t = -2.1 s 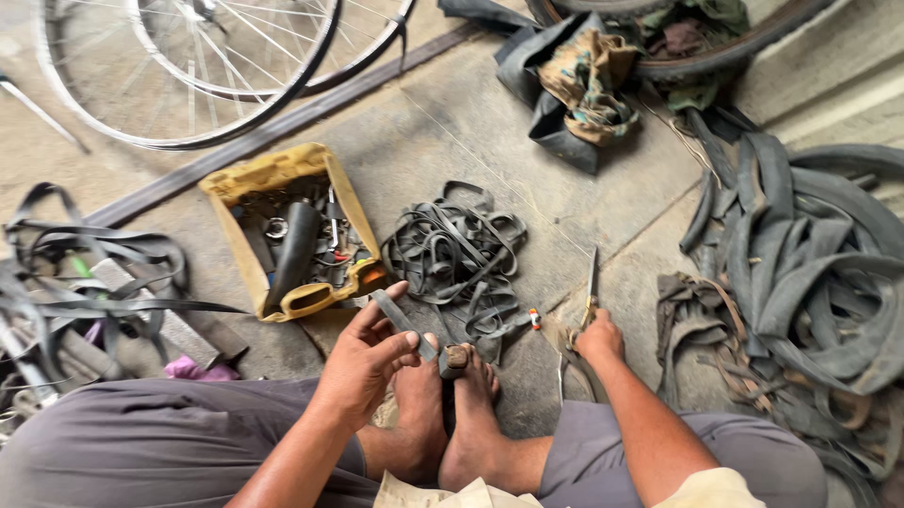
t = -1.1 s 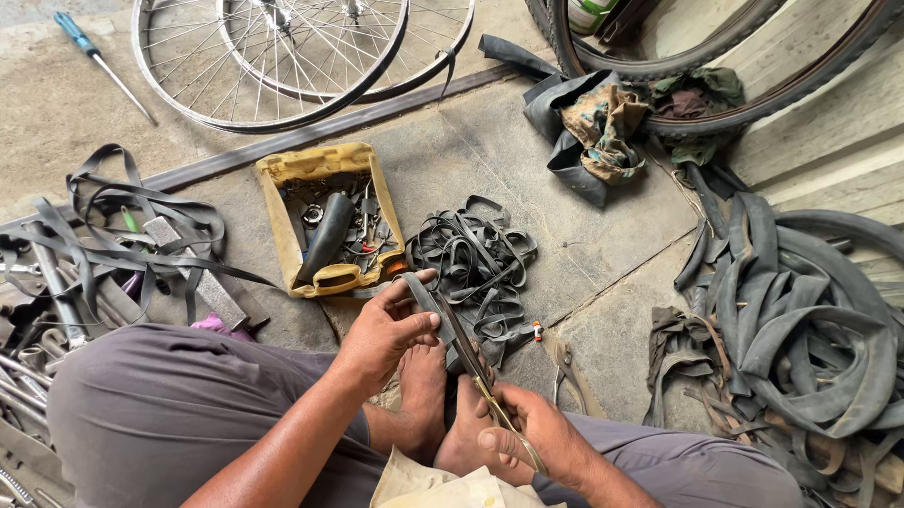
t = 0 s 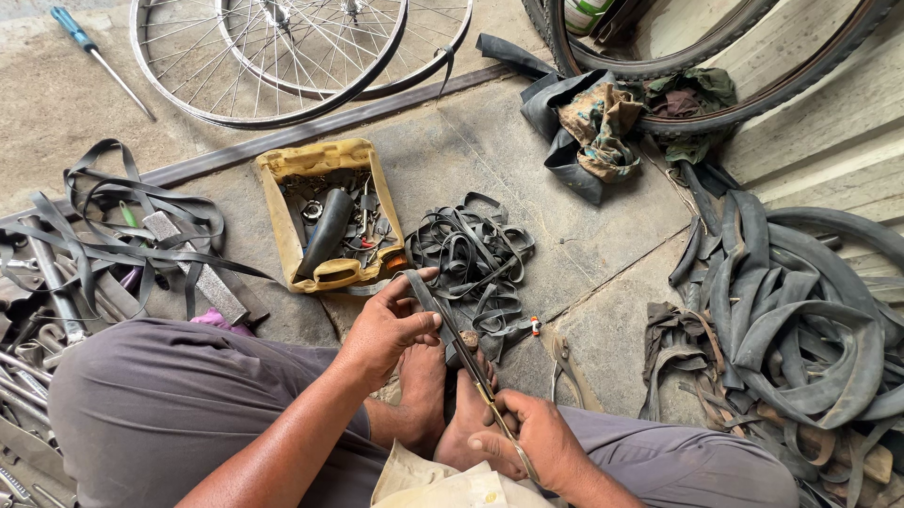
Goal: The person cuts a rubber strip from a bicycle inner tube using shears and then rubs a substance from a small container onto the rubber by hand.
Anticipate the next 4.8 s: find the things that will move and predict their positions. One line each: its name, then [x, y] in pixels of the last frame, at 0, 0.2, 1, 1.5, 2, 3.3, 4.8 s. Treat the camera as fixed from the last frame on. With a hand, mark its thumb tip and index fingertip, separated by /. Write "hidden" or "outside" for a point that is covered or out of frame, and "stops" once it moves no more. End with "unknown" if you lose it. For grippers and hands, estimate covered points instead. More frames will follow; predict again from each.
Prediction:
brass-handled shears: [479, 384] [480, 384] [487, 334] [475, 379] [477, 383] [505, 320] [482, 384]
long narrow rubber strip: [422, 292] [422, 292] [425, 295] [423, 294] [422, 295] [437, 306] [425, 300]
left hand: [438, 320]/[434, 271] [438, 320]/[437, 272] [439, 320]/[440, 274] [440, 321]/[437, 272] [440, 325]/[437, 274] [452, 344]/[458, 289] [447, 332]/[443, 280]
right hand: [471, 444]/[498, 430] [473, 435]/[496, 423] [477, 385]/[479, 366] [470, 428]/[475, 409] [467, 434]/[482, 411] [475, 368]/[483, 340] [471, 434]/[484, 404]

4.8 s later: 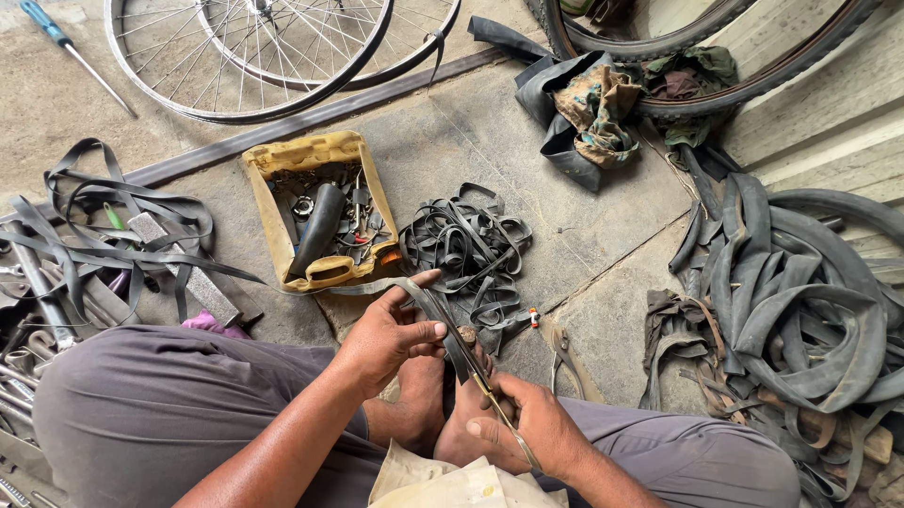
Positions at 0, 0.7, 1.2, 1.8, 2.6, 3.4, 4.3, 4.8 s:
brass-handled shears: [480, 378] [536, 326] [613, 342] [614, 353] stops
long narrow rubber strip: [420, 296] [418, 297] [413, 299] [429, 307] [419, 315] [440, 345] [428, 336] [444, 337]
left hand: [443, 329]/[438, 275] [442, 326]/[442, 273] [439, 331]/[440, 274] [458, 359]/[456, 282] [410, 314]/[418, 288] [441, 331]/[444, 350] [417, 331]/[421, 308] [416, 339]/[438, 336]
right hand: [471, 430]/[483, 398] [508, 363]/[522, 360] [596, 367]/[612, 364] [445, 319]/[445, 312] [456, 355]/[464, 367] [437, 362]/[434, 354] [487, 299]/[478, 297] [667, 215]/[680, 215]

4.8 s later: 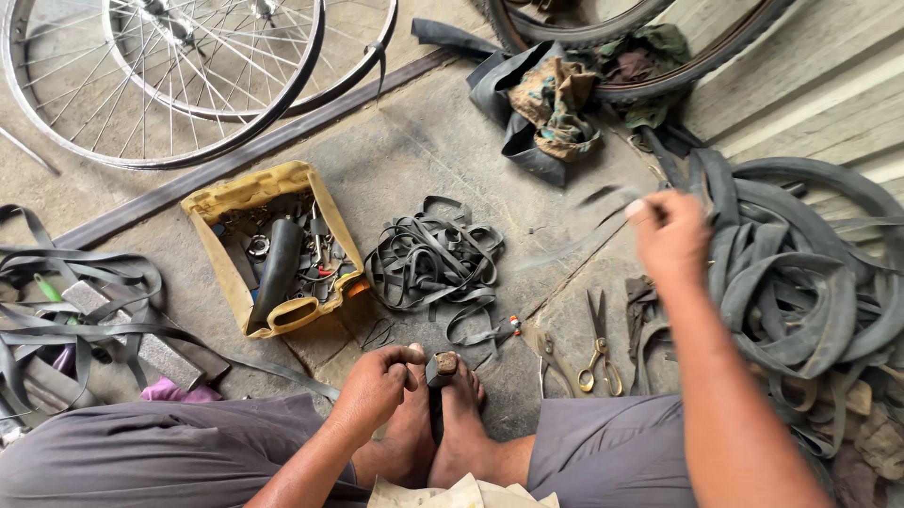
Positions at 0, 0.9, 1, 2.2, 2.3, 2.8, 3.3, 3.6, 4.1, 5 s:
long narrow rubber strip: [427, 363] [465, 358] [472, 347] [529, 313] [532, 312] [617, 302] [442, 359] [434, 328] [418, 335] [419, 333]
left hand: [399, 369]/[422, 361] [441, 372]/[433, 385] [434, 365]/[427, 385] [403, 357]/[392, 377] [407, 360]/[400, 376] [402, 357]/[422, 346] [409, 349]/[411, 351] [417, 354]/[417, 359] [411, 344]/[407, 354] [418, 345]/[425, 362]
right hand: [633, 208]/[646, 207] [494, 352]/[491, 345] [525, 342]/[523, 334] [673, 264]/[669, 254] [677, 258]/[675, 249] outside [548, 242]/[534, 230] [454, 300]/[457, 267] [428, 323]/[415, 307] [431, 317]/[423, 290]

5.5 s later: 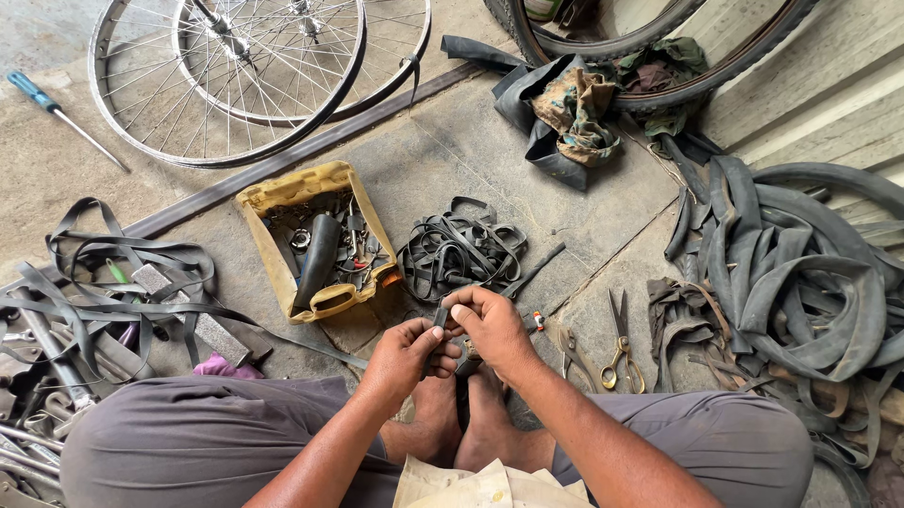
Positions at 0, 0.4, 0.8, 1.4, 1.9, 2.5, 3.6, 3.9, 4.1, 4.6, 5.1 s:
long narrow rubber strip: [441, 317] [442, 318] [443, 311] [446, 334] [412, 327] [408, 352] [426, 366] [433, 360] [445, 352] [436, 345] [447, 348]
wooden block wrapped in dark sandpaper: [468, 364] [468, 364] [468, 364] [468, 364] [459, 365] [626, 320] [550, 349] [530, 356] [484, 361] [460, 341] [471, 357]
left hand: [438, 327]/[454, 336] [439, 327]/[453, 337] [438, 326]/[450, 336] [440, 341]/[449, 352] [412, 322]/[419, 327] [402, 304]/[410, 315] [423, 328]/[435, 302] [425, 330]/[427, 329] [431, 332]/[430, 329] [441, 345]/[449, 335] [453, 354]/[462, 340]
right hand: [455, 309]/[446, 305] [451, 313]/[449, 307] [442, 319]/[454, 284] [442, 330]/[441, 296] [449, 377]/[457, 347] [625, 366]/[618, 319] [561, 337]/[544, 335] [536, 339]/[519, 340] [479, 358]/[505, 302] [457, 324]/[476, 285] [469, 341]/[488, 298]

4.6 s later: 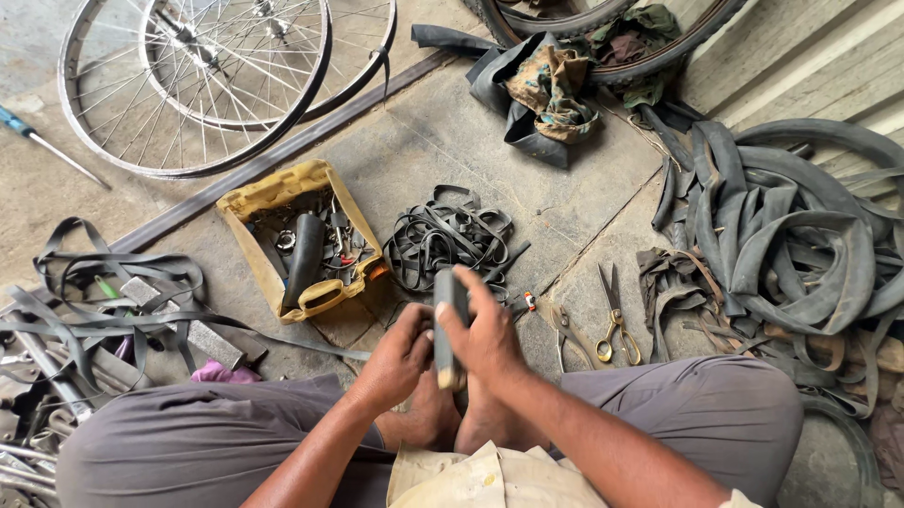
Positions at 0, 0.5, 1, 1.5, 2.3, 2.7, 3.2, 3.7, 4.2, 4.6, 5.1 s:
long narrow rubber strip: [428, 333] [438, 335] [447, 340] [450, 340] [439, 341] stops
wooden block wrapped in dark sandpaper: [449, 327] [460, 342] [471, 319] [473, 304] [461, 358] [464, 376] [468, 374] [467, 363] [463, 349] [461, 377] [467, 372]
left hand: [432, 333]/[440, 323] [445, 340]/[453, 326] [451, 348]/[457, 335] [450, 351]/[460, 336] [443, 351]/[448, 339] [441, 344]/[445, 331] [443, 348]/[454, 330] [444, 352]/[456, 334] [443, 347]/[451, 338] [441, 342]/[444, 330] [441, 346]/[450, 330]
right hand: [445, 310]/[462, 271] [457, 326]/[474, 283] [465, 296]/[487, 257] [470, 281]/[492, 249] [454, 340]/[470, 293] [461, 345]/[479, 295] [467, 341]/[484, 295] [464, 338]/[485, 291] [460, 334]/[478, 285] [458, 345]/[475, 295] [464, 347]/[480, 298]

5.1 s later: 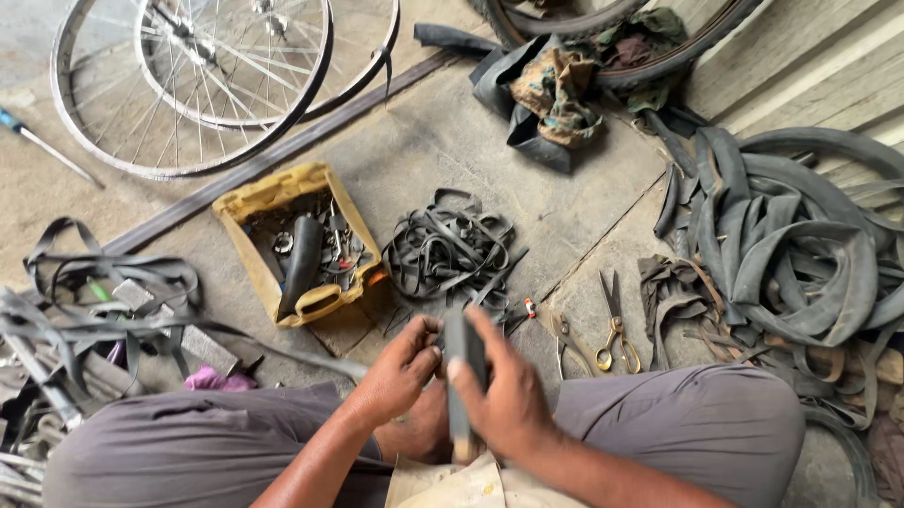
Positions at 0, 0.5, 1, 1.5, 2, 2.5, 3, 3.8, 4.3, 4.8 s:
long narrow rubber strip: [435, 341] [430, 320] [431, 316] [432, 312] [436, 320] [455, 298] [468, 304] [464, 326] [466, 318] [473, 323]
wooden block wrapped in dark sandpaper: [465, 378] [458, 348] [500, 314] [470, 312] [469, 299] [496, 292] [498, 293] [499, 361] [500, 344] [499, 306]
left hand: [439, 351]/[448, 335] [435, 335]/[444, 314] [425, 315]/[416, 294] [425, 321]/[424, 321] [436, 326]/[442, 323] [453, 313]/[460, 310] [465, 314]/[468, 315] [473, 325]/[475, 315] [469, 322]/[472, 321] [477, 323]/[480, 310]
right hand: [462, 354]/[478, 304] [455, 334]/[472, 282] [499, 300]/[498, 276] [446, 302]/[454, 281] [447, 308]/[450, 276] [469, 292]/[474, 254] [474, 298]/[482, 265] [488, 333]/[510, 271] [494, 329]/[512, 265] [494, 282]/[515, 233]

